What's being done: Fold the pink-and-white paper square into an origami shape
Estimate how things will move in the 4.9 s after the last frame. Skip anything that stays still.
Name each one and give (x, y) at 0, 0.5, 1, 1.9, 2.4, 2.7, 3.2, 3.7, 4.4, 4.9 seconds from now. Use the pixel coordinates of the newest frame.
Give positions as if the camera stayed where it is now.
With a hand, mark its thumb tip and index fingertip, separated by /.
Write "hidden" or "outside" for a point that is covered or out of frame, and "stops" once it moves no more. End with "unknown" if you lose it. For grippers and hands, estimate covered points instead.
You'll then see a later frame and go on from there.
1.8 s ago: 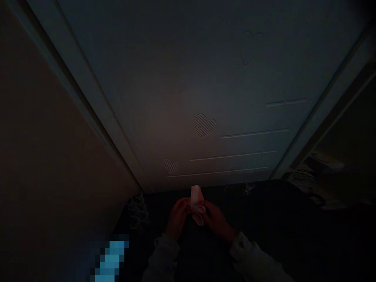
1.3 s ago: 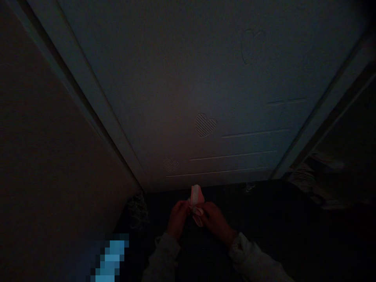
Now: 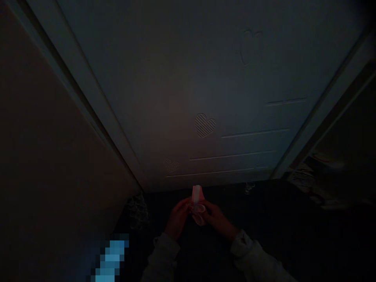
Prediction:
left hand: (188, 204)/(191, 199) (188, 204)/(190, 200) (188, 204)/(188, 201) (192, 208)/(190, 203) (197, 215)/(197, 203) (196, 214)/(197, 205) (196, 214)/(196, 207) (194, 209)/(193, 202) (192, 208)/(191, 201) (190, 205)/(189, 201)
right hand: (200, 210)/(196, 209) (199, 209)/(196, 210) (201, 206)/(196, 208) (204, 202)/(200, 206) (201, 206)/(199, 199) (202, 206)/(199, 202) (204, 204)/(201, 204) (204, 202)/(201, 207) (202, 203)/(199, 204) (202, 203)/(198, 208)

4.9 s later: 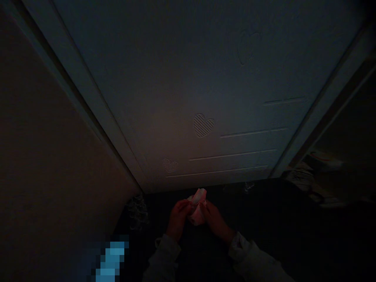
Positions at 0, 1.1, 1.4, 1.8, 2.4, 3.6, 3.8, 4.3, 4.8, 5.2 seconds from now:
left hand: (190, 206)/(189, 202) (192, 208)/(189, 206) (193, 209)/(193, 207) (196, 215)/(195, 204) (194, 214)/(193, 202) (190, 213)/(195, 211) (192, 213)/(196, 212) (195, 216)/(196, 213) (193, 214)/(192, 212) (192, 209)/(192, 207)
right hand: (202, 203)/(198, 208) (199, 207)/(195, 209) (197, 210)/(195, 207) (199, 205)/(198, 206) (200, 205)/(196, 203) (202, 201)/(199, 203) (201, 202)/(196, 205) (201, 203)/(199, 199) (198, 209)/(193, 204) (196, 209)/(193, 204)

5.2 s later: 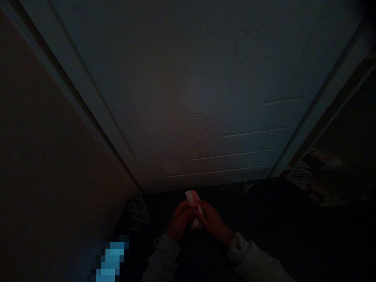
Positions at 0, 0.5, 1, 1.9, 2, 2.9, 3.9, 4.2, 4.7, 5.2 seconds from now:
right hand: (196, 210)/(193, 204) (200, 204)/(198, 210) stops

